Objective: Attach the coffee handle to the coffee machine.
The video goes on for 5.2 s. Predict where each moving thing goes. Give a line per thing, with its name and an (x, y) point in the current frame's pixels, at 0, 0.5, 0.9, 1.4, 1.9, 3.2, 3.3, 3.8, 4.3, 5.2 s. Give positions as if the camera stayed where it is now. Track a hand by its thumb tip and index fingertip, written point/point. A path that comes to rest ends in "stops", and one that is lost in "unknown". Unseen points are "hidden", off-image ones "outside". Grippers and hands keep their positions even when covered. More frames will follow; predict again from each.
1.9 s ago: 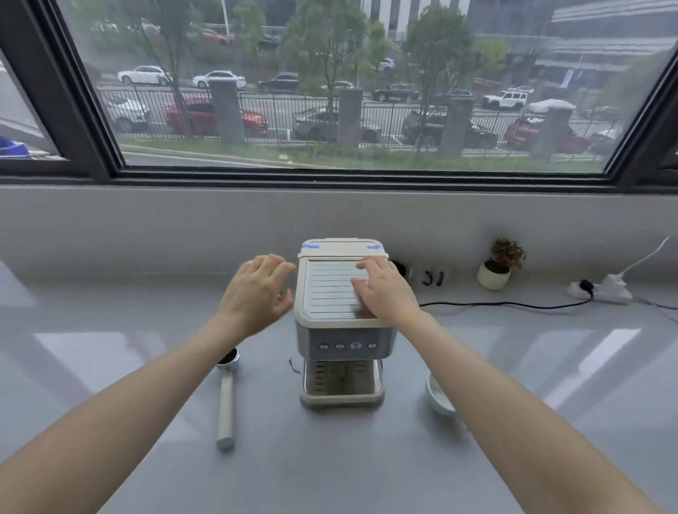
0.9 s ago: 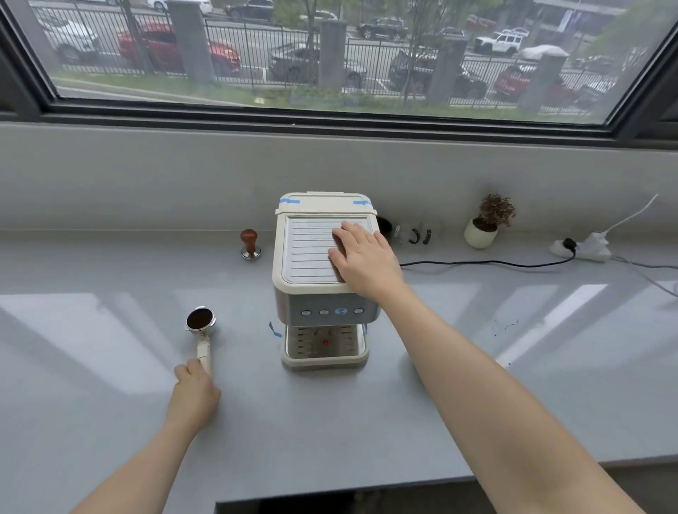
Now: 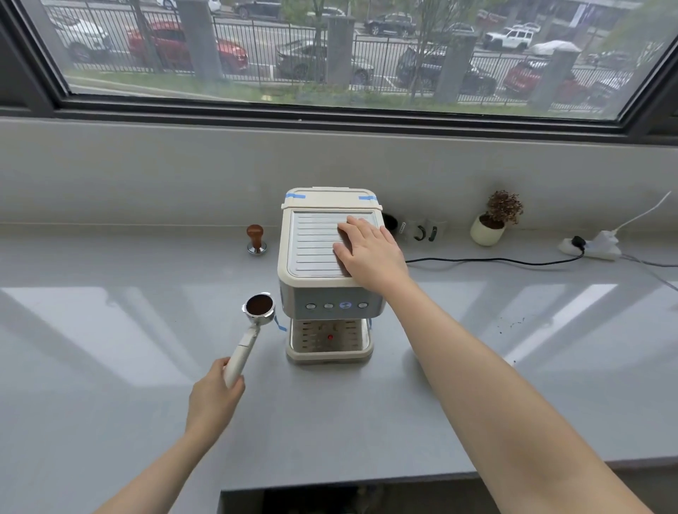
portafilter with cream handle: (245, 343) (283, 340) (294, 331) (287, 326) (278, 319) (275, 318) (276, 318) (271, 312) (292, 329) (315, 338)
left hand: (238, 378)/(232, 365) (268, 363)/(276, 344) (286, 343)/(295, 324) (277, 339)/(289, 320) (274, 332)/(284, 312) (276, 330)/(278, 322) (278, 329)/(278, 323) (279, 323)/(280, 313) (291, 341)/(290, 333) (306, 357)/(301, 344)

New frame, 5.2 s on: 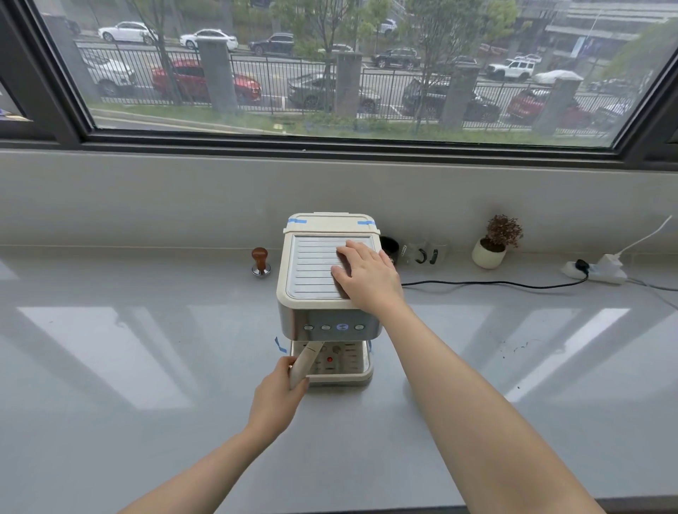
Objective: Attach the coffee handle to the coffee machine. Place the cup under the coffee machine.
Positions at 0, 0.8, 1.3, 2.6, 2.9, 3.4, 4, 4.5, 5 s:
portafilter with cream handle: (306, 358) (314, 359) (312, 362) (321, 361) (323, 362) (322, 364) (320, 377) stops
white cup: hidden hidden hidden hidden hidden hidden (448, 371) (437, 369) (402, 362)
left hand: (304, 378)/(299, 366) (326, 367)/(315, 381) (327, 375)/(314, 387) (333, 375)/(325, 387) (336, 376)/(329, 387) (326, 371)/(327, 380) (300, 300)/(301, 281) stops
right hand: (337, 263)/(340, 247) (338, 263)/(341, 246) (338, 263)/(340, 246) (341, 262)/(341, 246) (340, 261)/(340, 245) (343, 270)/(341, 254) (377, 304)/(368, 285) (446, 387)/(456, 391) (424, 375)/(418, 380)

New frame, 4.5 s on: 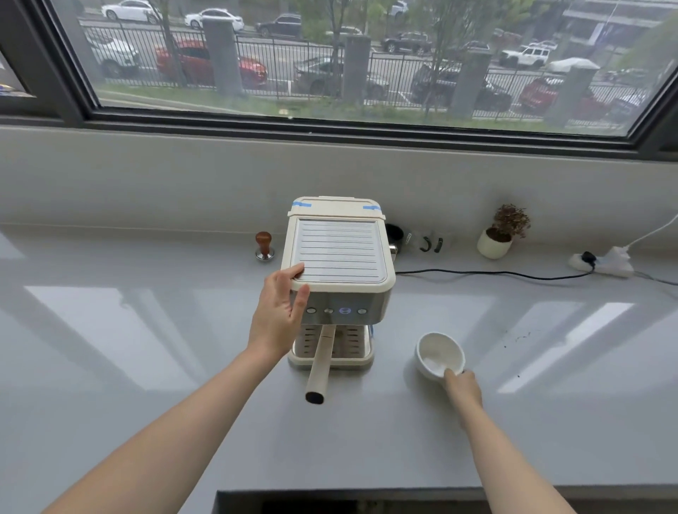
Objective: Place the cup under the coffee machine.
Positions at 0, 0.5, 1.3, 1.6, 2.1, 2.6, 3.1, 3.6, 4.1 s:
white cup: (439, 356) (404, 348) (342, 339) stops
right hand: (447, 374)/(457, 378) (426, 362)/(420, 367) (362, 334)/(362, 343) (352, 325)/(355, 341) (374, 323)/(368, 326) (355, 287)/(361, 267) (343, 311)/(362, 272) (350, 315)/(360, 273) (360, 315)/(361, 271)

